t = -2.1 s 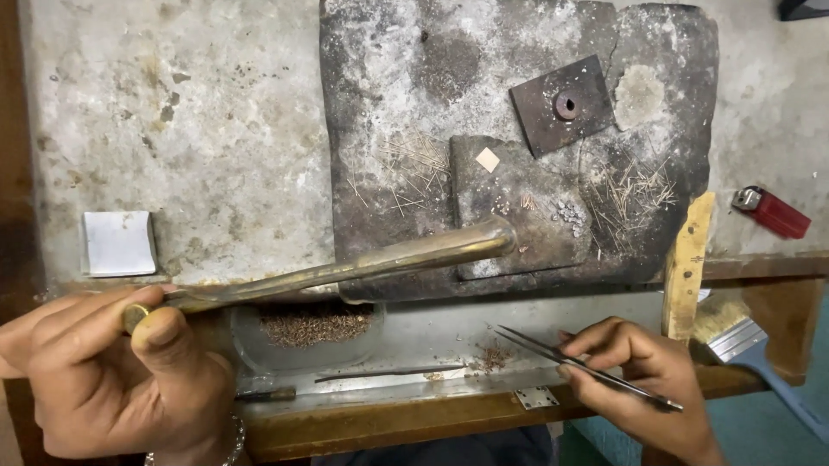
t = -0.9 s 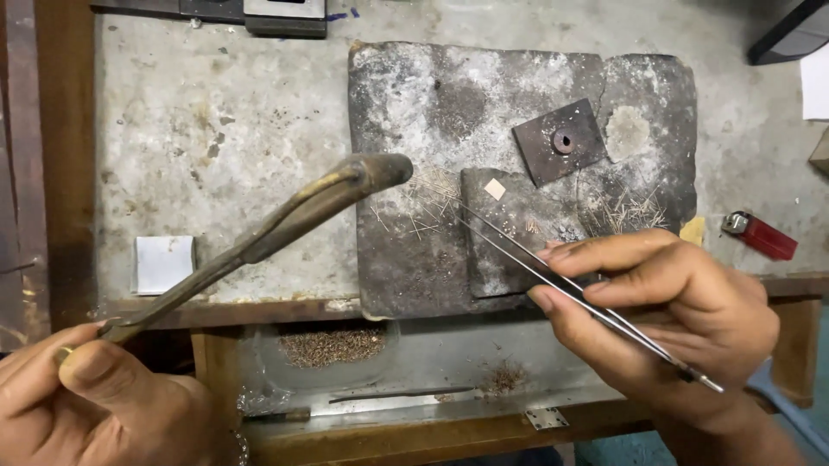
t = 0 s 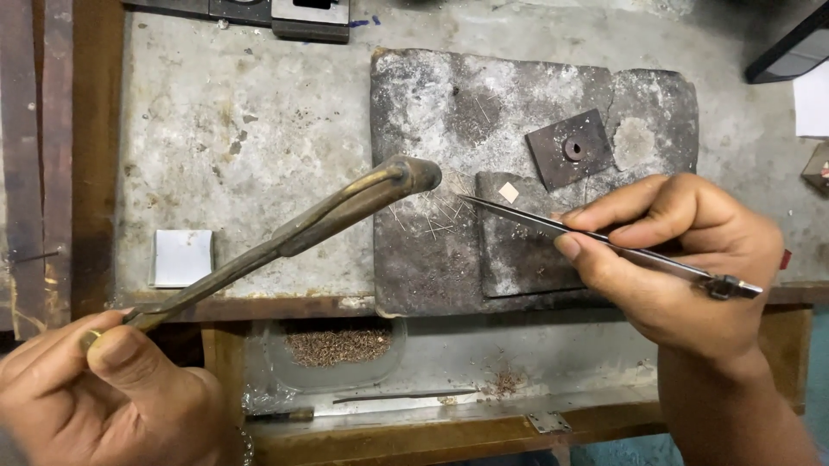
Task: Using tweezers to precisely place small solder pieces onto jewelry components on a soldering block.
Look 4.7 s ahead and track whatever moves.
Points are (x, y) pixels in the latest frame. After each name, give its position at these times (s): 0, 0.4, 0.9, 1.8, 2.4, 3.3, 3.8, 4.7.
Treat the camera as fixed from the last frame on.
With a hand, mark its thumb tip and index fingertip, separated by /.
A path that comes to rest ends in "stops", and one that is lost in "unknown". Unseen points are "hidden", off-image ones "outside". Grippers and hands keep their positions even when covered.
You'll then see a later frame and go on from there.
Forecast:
brass soldering torch: (278, 243) (301, 261) (344, 290) (357, 279) (398, 292) (409, 305) (410, 305) (420, 309)
metal tweezers: (609, 246) (685, 254) (705, 266) (684, 330) (679, 336) (637, 341) stops
left hand: (110, 337)/(111, 330) (119, 335)/(130, 333) (197, 312)/(205, 319) (221, 308)/(198, 311) (275, 308)/(249, 304) (285, 308)/(259, 303) stops
right hand: (569, 246)/(626, 253) (657, 236)/(728, 265) (666, 256)/(734, 273) (643, 323)/(705, 353) (665, 340)/(718, 351) (641, 353)/(675, 362) stops

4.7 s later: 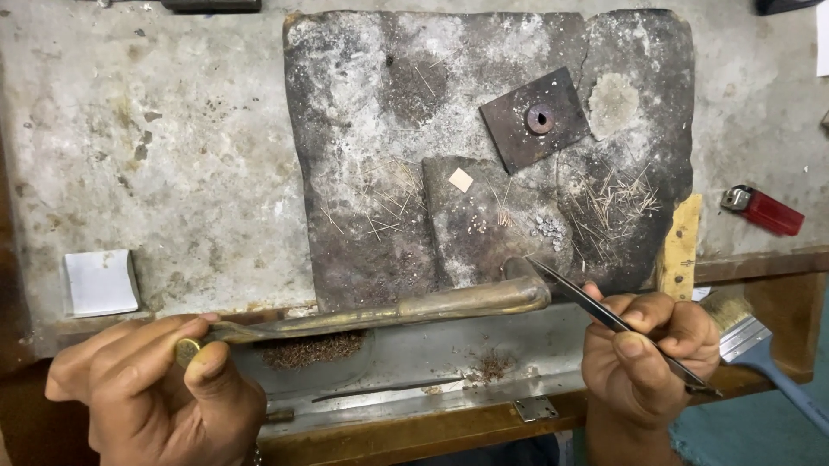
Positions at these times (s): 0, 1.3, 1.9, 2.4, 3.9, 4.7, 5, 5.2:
brass soldering torch: (373, 316) (372, 316) (324, 312) (306, 315) (317, 312) (325, 312) (332, 315) (343, 305)
metal tweezers: (622, 326) (624, 326) (631, 329) (589, 391) (632, 359) (620, 371) stops
left hand: (205, 338)/(183, 334) (201, 335)/(182, 332) (143, 351)/(154, 340) (140, 364)/(134, 349) (151, 358)/(128, 353) (163, 345)/(135, 342) (171, 348)/(140, 341) (182, 340)/(152, 334)
right hand: (627, 340)/(663, 350) (629, 339)/(665, 348) (638, 346)/(675, 352) (569, 393)/(606, 403) (617, 369)/(678, 371) (601, 375)/(658, 381) (608, 370)/(667, 380) (610, 373)/(669, 382)

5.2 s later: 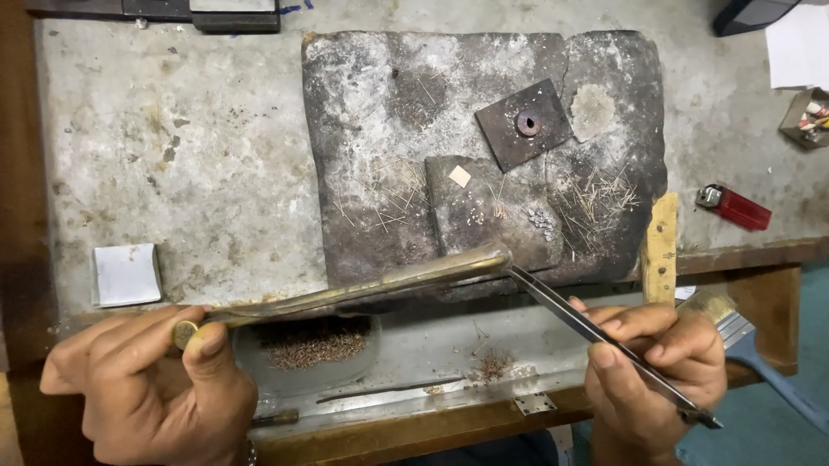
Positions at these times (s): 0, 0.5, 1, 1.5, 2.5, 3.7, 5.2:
brass soldering torch: (352, 293) (366, 300) (358, 297) (387, 296) (403, 292) (319, 284) (334, 289)
metal tweezers: (613, 346) (642, 338) (624, 334) (639, 346) (620, 366) (630, 332) (599, 322)
left hand: (208, 320)/(178, 316) (220, 320)/(196, 315) (211, 319)/(189, 316) (240, 318)/(215, 314) (258, 312)/(241, 309) (167, 328)/(155, 327) (186, 324)/(161, 328)
right hand: (600, 353)/(653, 357) (633, 345)/(690, 353) (612, 340)/(665, 352) (628, 356)/(683, 360) (597, 364)/(653, 374) (613, 337)/(676, 349) (564, 318)/(629, 343)

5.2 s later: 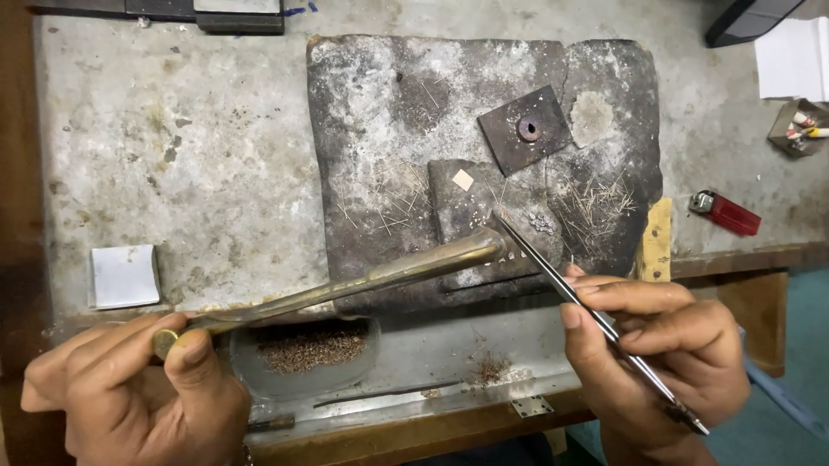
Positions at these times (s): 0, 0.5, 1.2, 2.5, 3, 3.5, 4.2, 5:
brass soldering torch: (337, 290) (336, 289) (340, 288) (347, 305) (352, 306) (341, 302) (349, 306) (350, 305)
metal tweezers: (601, 322) (604, 315) (618, 348) (607, 328) (609, 327) (599, 316) (601, 320) (605, 335)
left hand: (188, 324)/(162, 329) (194, 324)/(162, 327) (195, 326)/(164, 324) (197, 325)/(186, 326) (208, 327)/(179, 325) (188, 332)/(165, 332) (200, 332)/(171, 328) (202, 329)/(178, 326)
right hand: (567, 319)/(631, 344) (570, 309)/(636, 330) (585, 350)/(641, 367) (600, 343)/(637, 345) (598, 338)/(638, 344) (599, 333)/(638, 344) (599, 337)/(638, 347) (597, 347)/(635, 355)

